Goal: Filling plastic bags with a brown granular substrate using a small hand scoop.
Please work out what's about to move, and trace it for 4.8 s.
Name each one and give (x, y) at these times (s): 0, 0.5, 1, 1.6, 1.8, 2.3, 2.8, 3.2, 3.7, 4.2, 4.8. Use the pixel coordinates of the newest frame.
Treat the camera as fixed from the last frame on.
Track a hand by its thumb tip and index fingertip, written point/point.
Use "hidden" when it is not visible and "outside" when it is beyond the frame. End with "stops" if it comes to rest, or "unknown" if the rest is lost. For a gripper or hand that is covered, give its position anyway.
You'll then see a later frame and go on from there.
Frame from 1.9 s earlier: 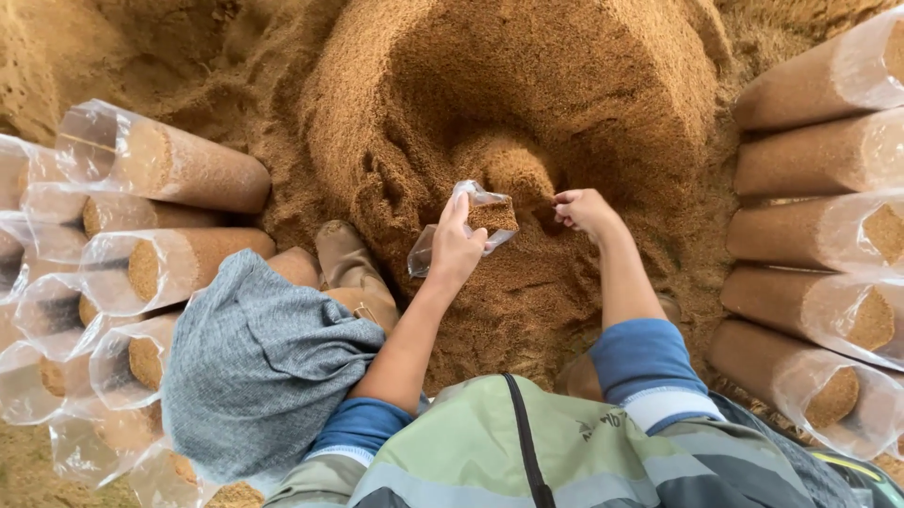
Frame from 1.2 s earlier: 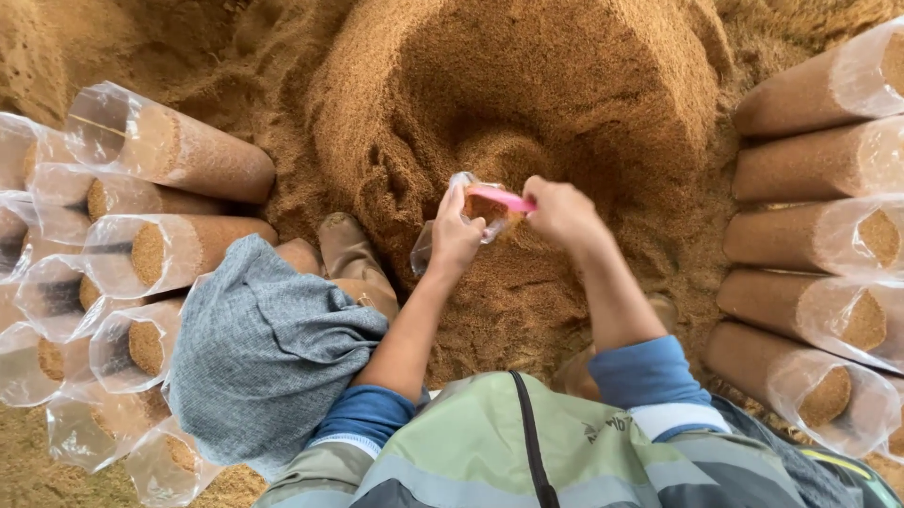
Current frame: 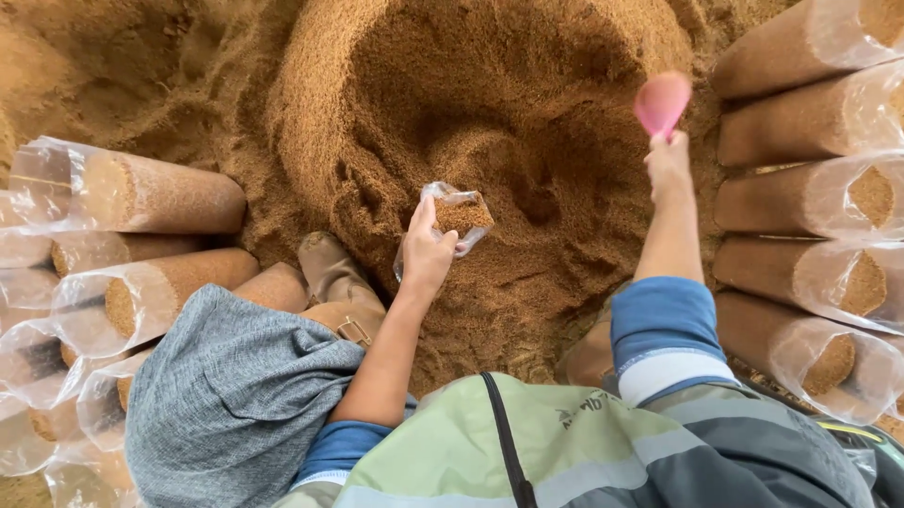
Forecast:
pink plastic scoop: (662, 113) (518, 206) (524, 179) (467, 206) (494, 172) (524, 234) (522, 187) (506, 180) (473, 197) (544, 153) (525, 174)
clear plastic bag of substrate: (456, 220) (455, 224) (440, 238) (436, 226) (445, 218) (449, 218) (444, 222) (435, 231) (436, 223) stops
left hand: (460, 241)/(432, 195) (460, 242)/(432, 194) (466, 244)/(438, 194) (446, 229)/(417, 186) (438, 233)/(416, 186) stops
right hand: (661, 132)/(665, 132) (530, 218)/(532, 206) (559, 195)/(550, 197) (503, 218)/(486, 213) (524, 196)/(519, 184) (527, 240)/(525, 241) (538, 200)/(536, 194) (537, 194)/(531, 190) (505, 205)/(495, 199) (554, 169)/(553, 164) (540, 184)/(533, 176)

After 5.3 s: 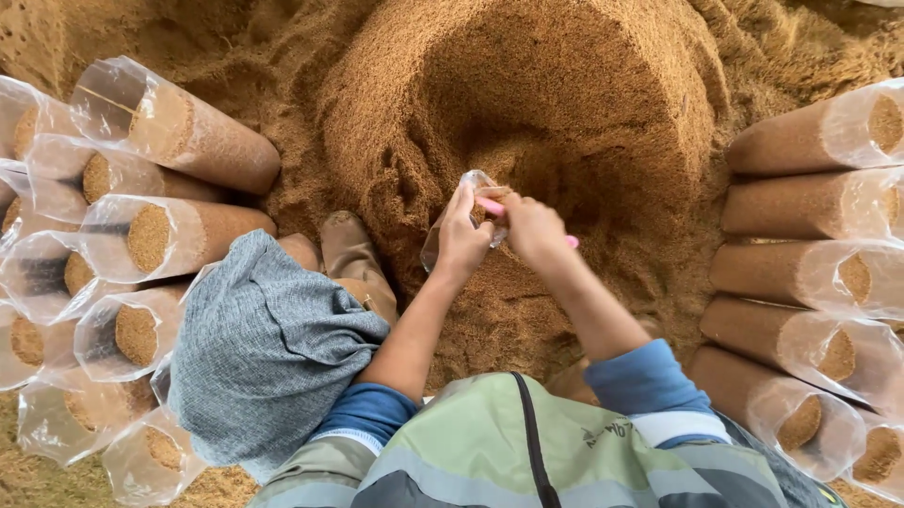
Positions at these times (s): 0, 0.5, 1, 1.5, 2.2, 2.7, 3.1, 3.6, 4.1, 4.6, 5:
pink plastic scoop: (494, 207) (552, 185) (525, 238) (555, 181) (485, 240) (668, 308) (719, 346) stops
clear plastic bag of substrate: (473, 219) (486, 217) (500, 209) (494, 210) (477, 212) (544, 238) (546, 240) (554, 243) (559, 238) (568, 241) (566, 239)
left hand: (487, 227)/(468, 183) (480, 229)/(467, 178) (491, 228)/(482, 174) (487, 227)/(477, 174) (485, 227)/(462, 181) (519, 253)/(518, 201) (517, 257)/(537, 213) (532, 253)/(544, 222) (526, 242)/(539, 198) (532, 237)/(530, 196) (532, 238)/(536, 233)
right hand: (512, 223)/(509, 216) (571, 209)/(570, 198) (524, 244)/(532, 237) (563, 208)/(563, 196) (509, 240)/(507, 221) (647, 222)/(659, 209) (587, 228)/(573, 227) (591, 226)/(594, 220) (608, 232)/(612, 228) (617, 228)/(623, 227) (613, 232)/(616, 230)

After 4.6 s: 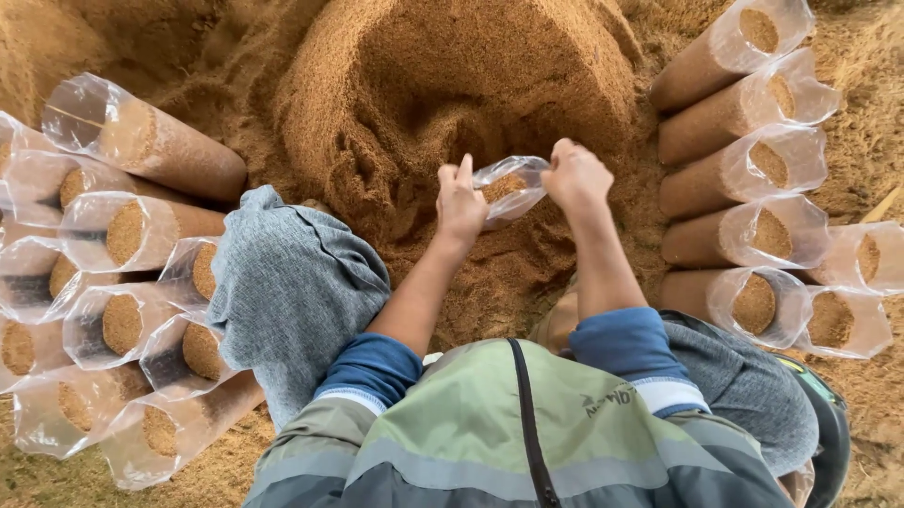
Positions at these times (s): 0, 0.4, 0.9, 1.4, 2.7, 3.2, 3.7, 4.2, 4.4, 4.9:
clear plastic bag of substrate: (508, 189) (509, 191) (516, 190) (516, 193) (523, 177) (519, 185) stops
left hand: (473, 185)/(465, 153) (476, 190)/(481, 188) (485, 189)/(486, 179) (481, 186)/(490, 166) (491, 173)/(491, 146) (490, 194)/(487, 157) (485, 184)/(486, 163) (485, 170)/(489, 169) (488, 175)/(489, 180) (520, 206)/(513, 208)
right hand: (549, 172)/(555, 171) (548, 178)/(552, 178) (557, 181)/(559, 182) (565, 180)/(564, 180) (564, 166)/(572, 167) (563, 178)/(566, 177) (568, 182)/(567, 181) (568, 175)/(570, 172) (575, 184)/(576, 171) (560, 140)/(566, 128)

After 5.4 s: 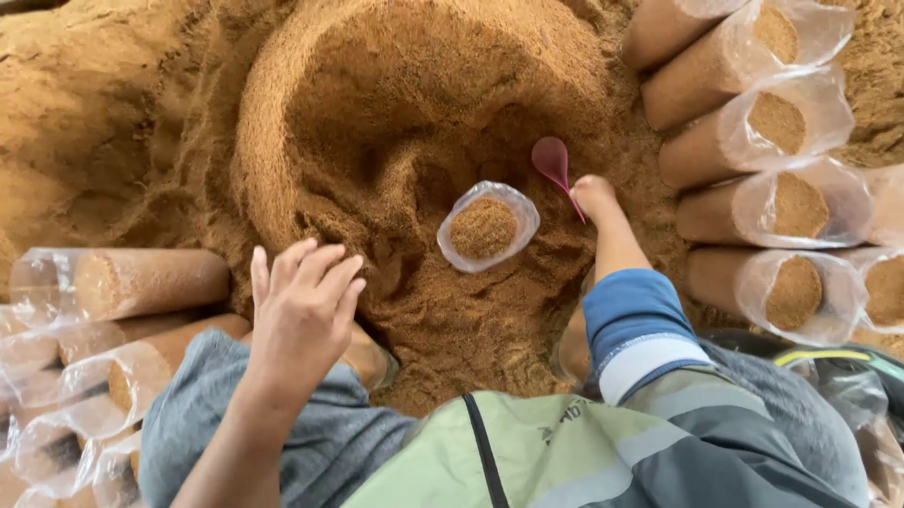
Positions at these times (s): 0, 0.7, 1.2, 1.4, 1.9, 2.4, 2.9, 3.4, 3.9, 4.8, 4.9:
pink plastic scoop: (555, 168) (531, 49) (515, 112) (558, 119) (505, 155) (528, 133) (538, 192) (433, 223) (445, 236) (412, 192) (412, 190)
left hand: (363, 282)/(357, 262) (364, 304)/(363, 268) (365, 305)/(362, 271) (367, 307)/(363, 273) (380, 299)/(380, 272) (391, 293)/(388, 275) (394, 290)/(388, 276) (340, 312)/(332, 284) (312, 340)/(299, 303) (353, 322)/(343, 301) (358, 316)/(344, 296)
right hand: (570, 196)/(571, 191) (553, 74)/(553, 51) (542, 115)/(528, 113) (577, 135)/(568, 133) (529, 166)/(525, 153) (560, 143)/(548, 131) (586, 197)/(571, 191) (469, 246)/(469, 222) (451, 253)/(451, 244) (420, 207)/(421, 195) (420, 208)/(419, 194)

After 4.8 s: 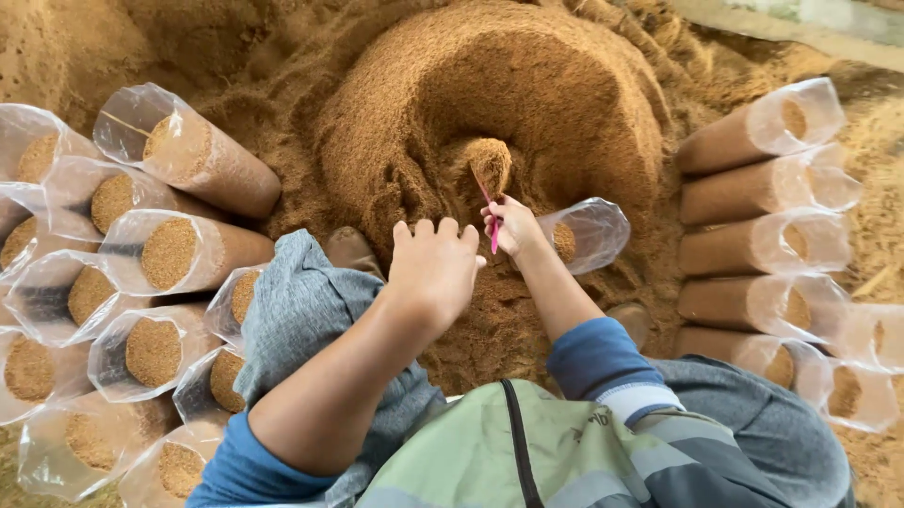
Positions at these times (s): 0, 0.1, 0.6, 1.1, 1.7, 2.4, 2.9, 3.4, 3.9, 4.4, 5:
pink plastic scoop: (490, 186) (499, 183) (589, 227) (604, 241) (597, 246) (599, 222) (646, 179) (471, 264) (464, 231) (470, 224) (470, 219)
clear plastic bag of substrate: (581, 236) (581, 236) (581, 236) (578, 228) (571, 227) (557, 217) stops
thin wooden stick: (127, 124) (127, 124) (127, 124) (127, 124) (127, 124) (127, 124) (127, 124) (127, 124) (127, 124) (134, 103) hidden
left hand: (474, 262)/(464, 241) (476, 259)/(463, 238) (521, 226)/(514, 212) (566, 226)/(571, 213) (561, 218)/(567, 209) (241, 226)/(236, 217) unknown
right hand: (492, 202)/(492, 192) (499, 201)/(499, 190) (588, 251)/(586, 238) (602, 274)/(603, 258) (603, 269)/(600, 259) (607, 258)/(610, 233) (651, 226)/(658, 203) (489, 282)/(482, 283) (462, 231)/(461, 226) (468, 221)/(469, 216) (467, 213)/(472, 210)

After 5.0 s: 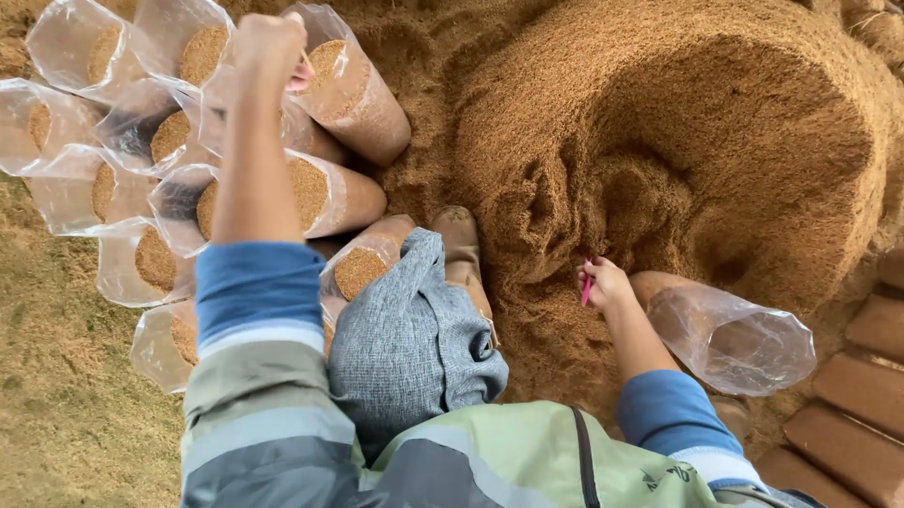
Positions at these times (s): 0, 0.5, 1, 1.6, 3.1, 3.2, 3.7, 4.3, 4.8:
pink plastic scoop: (589, 268) (590, 249) (609, 258) (673, 353) (629, 316) (592, 323) (554, 296) (584, 259) (715, 346)
right hand: (590, 263)/(593, 257) (583, 267)/(587, 257) (612, 284)/(614, 269) (669, 381)/(674, 359) (636, 361)/(632, 341) (594, 360)/(593, 347) (555, 292)/(552, 282) (585, 275)/(582, 262) (709, 377)/(705, 352)

